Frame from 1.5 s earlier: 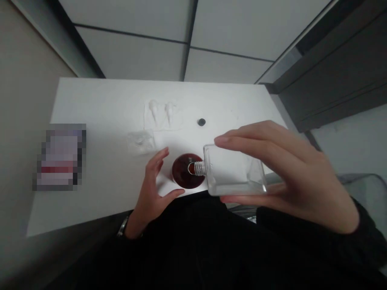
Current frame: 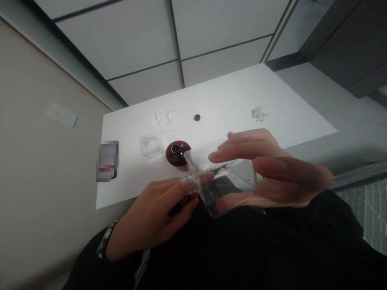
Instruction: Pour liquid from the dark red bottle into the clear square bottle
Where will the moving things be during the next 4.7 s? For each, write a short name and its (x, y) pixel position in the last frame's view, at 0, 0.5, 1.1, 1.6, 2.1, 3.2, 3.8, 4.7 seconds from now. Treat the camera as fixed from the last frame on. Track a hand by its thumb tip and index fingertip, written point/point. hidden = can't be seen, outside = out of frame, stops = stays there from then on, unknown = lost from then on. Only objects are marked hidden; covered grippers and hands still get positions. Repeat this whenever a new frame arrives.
clear square bottle: (231, 166) (223, 160) (209, 139) (194, 136) (177, 146) (173, 150) (167, 153) (155, 158)
left hand: (194, 195)/(222, 172) (169, 186)/(183, 164) (155, 165)/(147, 150) (189, 170)/(176, 150) (190, 170)/(180, 153) stops

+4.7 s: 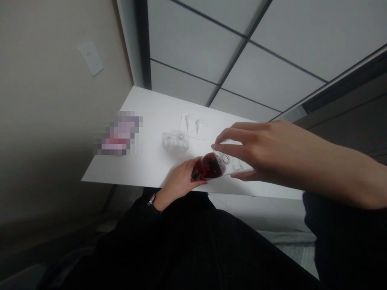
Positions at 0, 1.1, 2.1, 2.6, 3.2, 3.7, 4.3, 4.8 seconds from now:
dark red bottle: (209, 167) (210, 167) (207, 166) (201, 165) (201, 166) (210, 169) (233, 173) (232, 170)
clear square bottle: (233, 161) (231, 159) (249, 158) (209, 141) (199, 143) stops
clear square bottle: (175, 142) (175, 142) (175, 142) (177, 140) (172, 144) (175, 165) (203, 170) (206, 169)
left hand: (206, 181)/(205, 161) (207, 182)/(205, 159) (202, 183)/(199, 157) (181, 149)/(177, 128) (179, 151)/(175, 132) (174, 175)/(174, 154) (200, 180)/(202, 160) (202, 181)/(203, 160)
right hand: (230, 166)/(219, 154) (228, 165)/(216, 154) (246, 168)/(253, 140) (209, 152)/(212, 135) (217, 175)/(219, 153) (205, 177)/(217, 160) (228, 182)/(242, 163) (229, 177)/(240, 156)

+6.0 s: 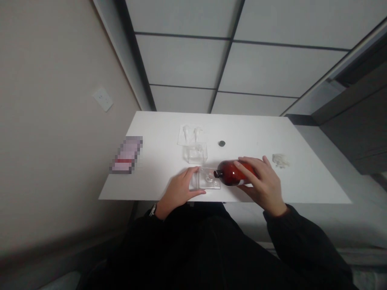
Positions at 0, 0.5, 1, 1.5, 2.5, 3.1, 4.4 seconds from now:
dark red bottle: (237, 172) (237, 172) (238, 172) (239, 172) (241, 171) (242, 170) (246, 168)

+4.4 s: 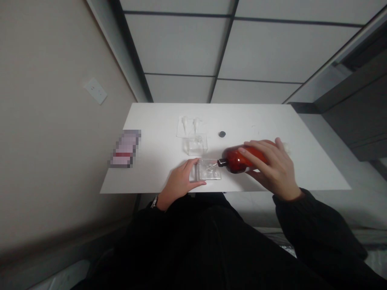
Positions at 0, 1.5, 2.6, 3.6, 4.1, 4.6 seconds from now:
clear square bottle: (206, 169) (206, 170) (206, 169) (206, 169) (201, 169) (176, 160)
left hand: (203, 182)/(200, 161) (204, 182)/(200, 161) (204, 182)/(201, 160) (204, 182)/(200, 161) (200, 179)/(196, 159) (176, 171)/(169, 151)
right hand: (243, 161)/(239, 147) (245, 160)/(239, 147) (243, 161)/(239, 148) (242, 162)/(237, 149) (229, 169)/(244, 145) (239, 167)/(251, 148)

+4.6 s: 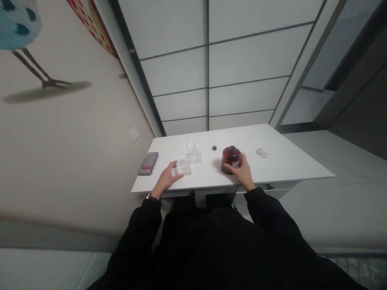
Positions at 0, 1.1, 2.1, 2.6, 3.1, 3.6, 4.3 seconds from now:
dark red bottle: (231, 160) (230, 163) (226, 155) (217, 150) stops
clear square bottle: (183, 168) (188, 156) (190, 162) (190, 163) (190, 160) stops
left hand: (183, 175)/(178, 162) (194, 160)/(192, 150) (196, 170)/(194, 152) (197, 171)/(194, 152) (197, 170)/(191, 146) stops
right hand: (225, 164)/(234, 152) (222, 170)/(233, 155) (222, 165)/(226, 145) (220, 157)/(216, 142) (219, 153)/(210, 142) (225, 152)/(210, 144) (224, 152)/(210, 143)

